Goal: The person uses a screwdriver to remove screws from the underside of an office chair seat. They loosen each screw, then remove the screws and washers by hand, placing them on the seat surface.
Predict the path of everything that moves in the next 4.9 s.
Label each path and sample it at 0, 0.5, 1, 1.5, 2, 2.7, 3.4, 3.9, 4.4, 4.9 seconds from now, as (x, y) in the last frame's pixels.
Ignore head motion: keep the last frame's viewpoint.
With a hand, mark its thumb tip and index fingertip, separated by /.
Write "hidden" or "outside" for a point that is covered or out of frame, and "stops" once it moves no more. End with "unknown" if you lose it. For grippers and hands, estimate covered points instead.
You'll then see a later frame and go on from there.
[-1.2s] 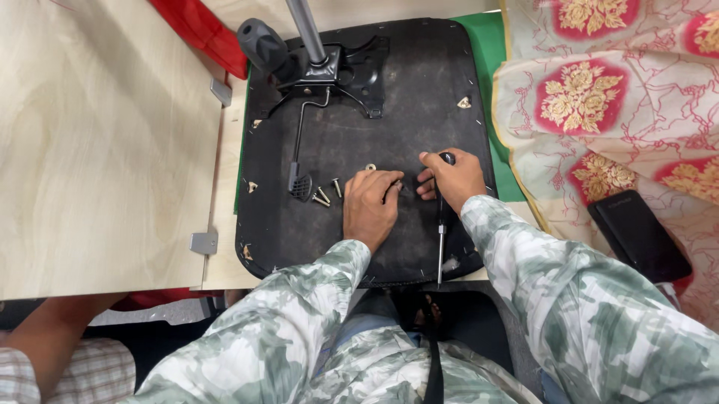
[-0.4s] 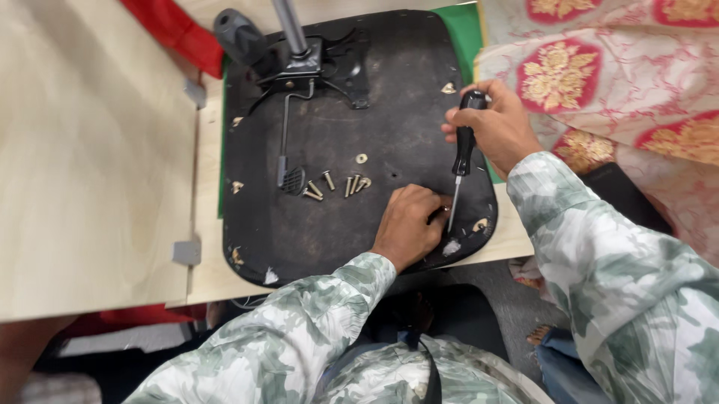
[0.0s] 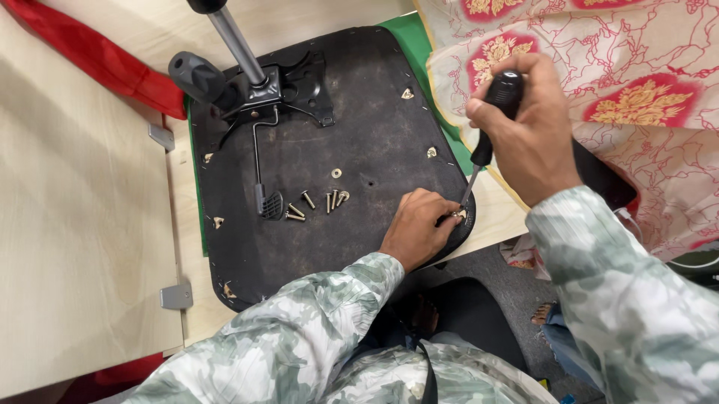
black-handled screwdriver: (489, 137) (506, 161) (520, 157) (514, 155) (510, 162) (510, 160) (516, 164) (506, 166) (507, 174) (497, 185)
left hand: (455, 219)/(457, 211) (468, 219)/(465, 210) (473, 214)/(473, 205) (475, 220)/(473, 209) (478, 225)/(476, 215) (477, 223)/(473, 212) (473, 216)/(467, 209) (474, 217)/(468, 209) (475, 221)/(475, 212) (475, 222)/(473, 212)
right hand: (468, 104)/(494, 72) (489, 130)/(518, 106) (491, 144)/(527, 119) (494, 135)/(530, 109) (488, 143)/(523, 112) (486, 149)/(523, 113) (520, 149)/(531, 125) (498, 152)/(517, 129) (483, 138)/(509, 139) (533, 139)/(512, 149)

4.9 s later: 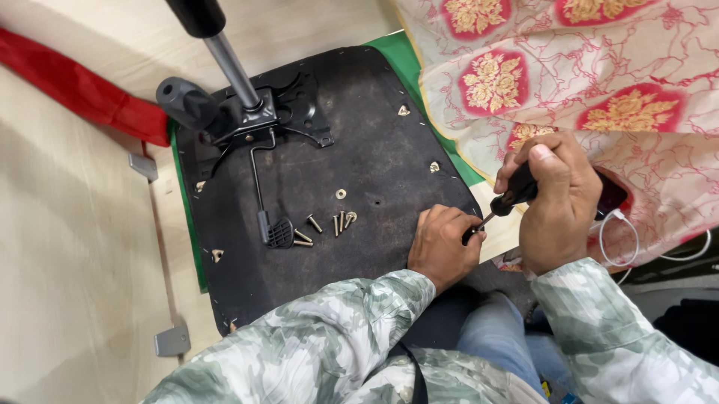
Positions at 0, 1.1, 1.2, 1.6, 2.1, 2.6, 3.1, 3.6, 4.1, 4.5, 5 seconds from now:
black-handled screwdriver: (512, 196) (511, 164) (508, 162) (505, 147) (486, 130) (506, 124) (499, 119) (493, 119) (498, 114) (493, 128) (493, 133)
left hand: (482, 234)/(478, 225) (474, 235)/(467, 219) (473, 234)/(466, 218) (470, 234)/(460, 215) (464, 222)/(451, 210) (470, 218)/(444, 202) (464, 213)/(437, 206) (466, 208)/(439, 204) (467, 211)/(440, 203) (458, 223)/(436, 225) (466, 225)/(444, 215)
right hand: (545, 152)/(524, 161) (507, 120)/(518, 128) (506, 115)/(516, 123) (505, 93)/(510, 104) (483, 99)/(465, 115) (481, 107)/(491, 110) (471, 105)/(476, 115) (461, 105)/(468, 119) (467, 101)/(475, 117) (481, 128)/(473, 126) (461, 129)/(467, 140)

